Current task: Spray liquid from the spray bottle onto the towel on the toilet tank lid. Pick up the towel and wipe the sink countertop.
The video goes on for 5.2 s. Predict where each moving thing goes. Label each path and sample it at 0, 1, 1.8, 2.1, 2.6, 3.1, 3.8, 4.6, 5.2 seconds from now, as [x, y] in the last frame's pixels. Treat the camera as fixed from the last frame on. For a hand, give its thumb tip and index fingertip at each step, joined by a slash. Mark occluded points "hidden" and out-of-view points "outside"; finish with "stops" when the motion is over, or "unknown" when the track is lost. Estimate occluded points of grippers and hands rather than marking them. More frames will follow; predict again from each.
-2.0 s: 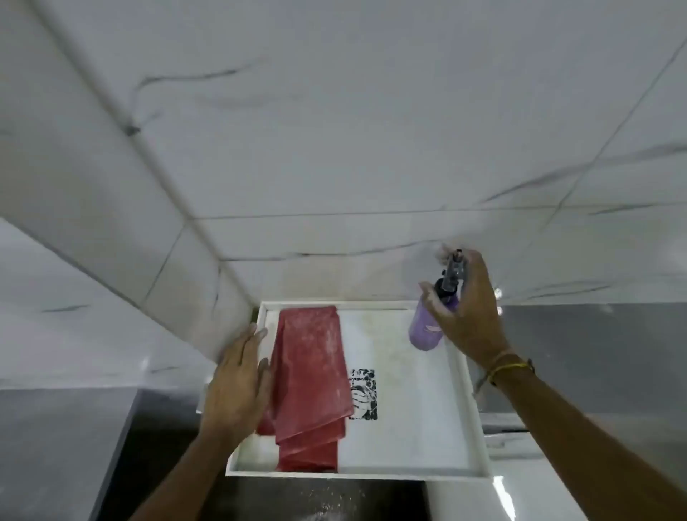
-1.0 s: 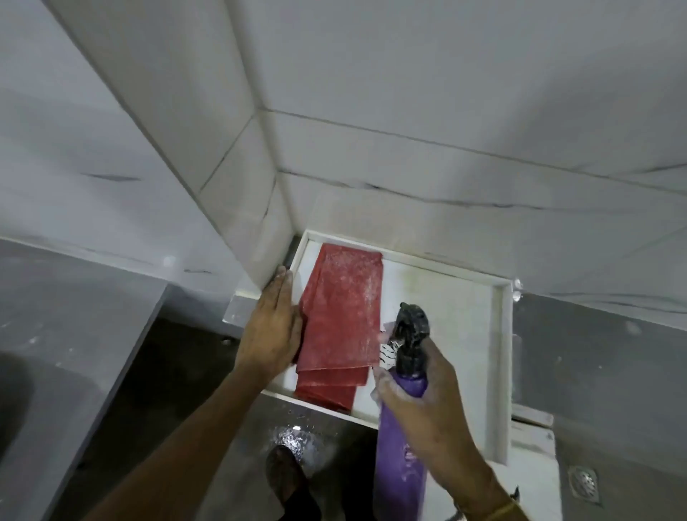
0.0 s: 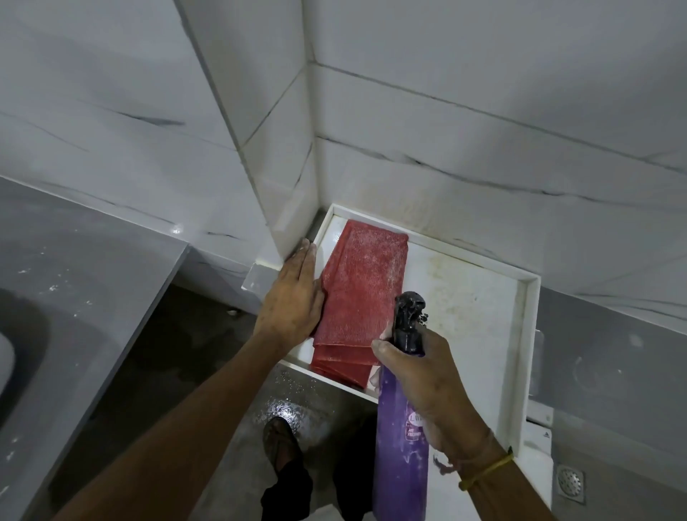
purple spray bottle: [403, 419] [411, 414] [414, 409] [410, 410] [412, 407] [410, 411] [413, 416] [525, 297] [525, 292]
left hand: [323, 279]/[311, 242] [326, 279]/[311, 242] [326, 280]/[311, 242] [327, 279]/[312, 242] [328, 279]/[311, 241] [327, 280]/[311, 242] [327, 280]/[311, 244] [331, 280]/[314, 244] [335, 283]/[323, 253]
right hand: [372, 341]/[373, 340] [372, 331]/[376, 338] [372, 327]/[377, 331] [371, 327]/[375, 333] [374, 322]/[378, 327] [372, 323]/[376, 334] [377, 328]/[383, 349] [549, 257]/[632, 228] [511, 288]/[609, 261]

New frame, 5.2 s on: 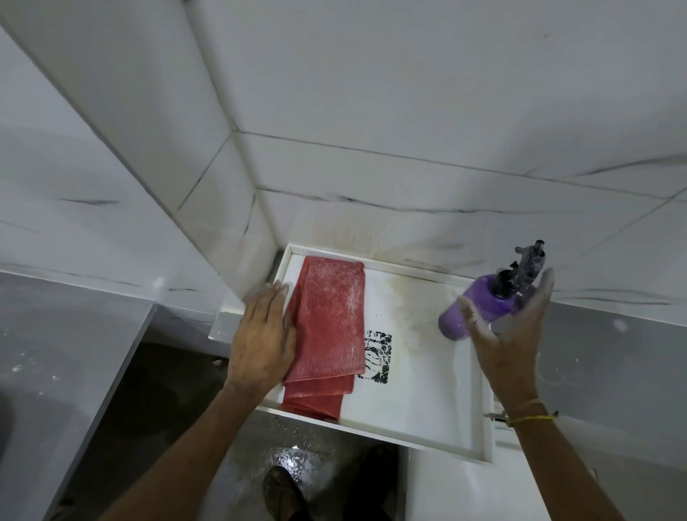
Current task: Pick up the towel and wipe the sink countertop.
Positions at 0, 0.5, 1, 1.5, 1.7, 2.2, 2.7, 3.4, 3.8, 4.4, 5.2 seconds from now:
red folded towel: [325, 334] [329, 335] [326, 336] [130, 413] [30, 439] outside [10, 318] [42, 319] [87, 365] [90, 347] [48, 429]
left hand: [296, 319]/[283, 292] [329, 295]/[302, 298] [346, 310]/[328, 282] [88, 367]/[91, 337] outside outside outside outside outside outside [79, 420]/[44, 418]
right hand: [452, 300]/[532, 262] [417, 377]/[446, 343] [351, 351]/[380, 305] [98, 392]/[119, 361] outside/[20, 386] outside outside outside [40, 425]/outside [49, 382]/[38, 354] outside

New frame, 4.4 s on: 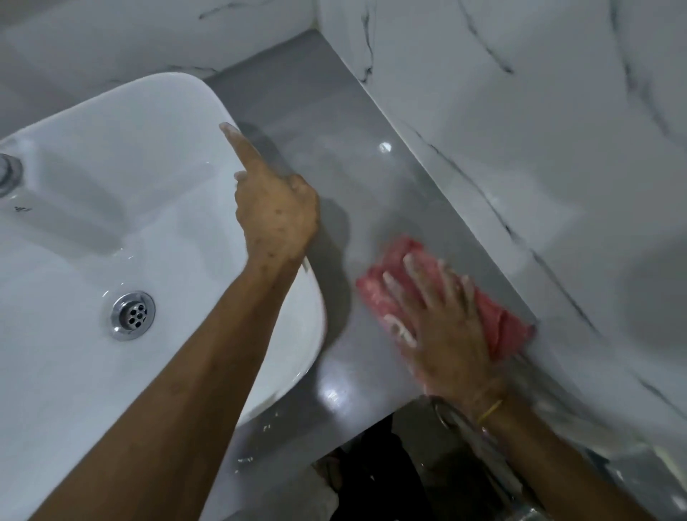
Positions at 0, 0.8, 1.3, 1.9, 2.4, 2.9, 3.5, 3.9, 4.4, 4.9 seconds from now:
red folded towel: [440, 309] [367, 369] [255, 459] [161, 518] outside outside outside outside outside outside
left hand: [284, 171]/[219, 116] [425, 420]/[382, 364] [286, 479]/[261, 424] outside/[148, 496] outside outside outside outside outside outside
right hand: [392, 316]/[393, 270] [415, 307]/[412, 268] [261, 344]/[296, 258] outside outside outside outside outside outside outside

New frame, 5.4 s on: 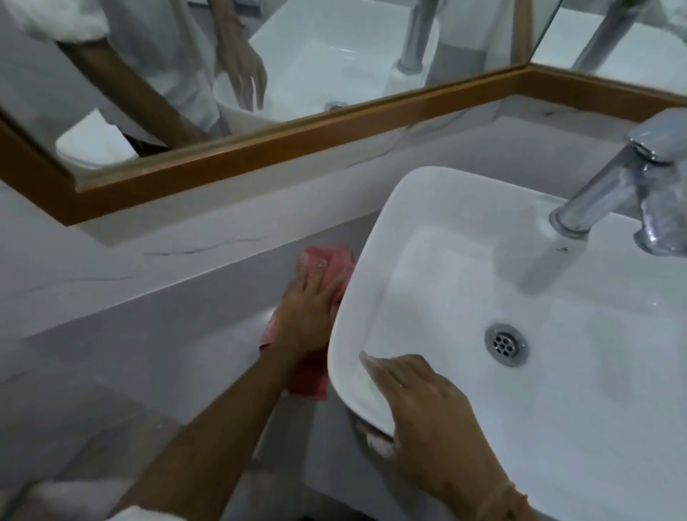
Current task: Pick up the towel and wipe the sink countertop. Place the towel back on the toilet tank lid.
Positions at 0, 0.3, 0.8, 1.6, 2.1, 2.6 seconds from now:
red folded towel: [312, 319] [293, 398] [287, 394] [295, 424] outside hidden
left hand: [347, 310]/[346, 277] [307, 373]/[297, 324] [297, 347]/[283, 353] [294, 418]/[324, 371] outside unknown
right hand: [370, 459]/[366, 370] [355, 439]/[373, 349] [295, 488]/[308, 430] [252, 473]/[291, 421] outside unknown

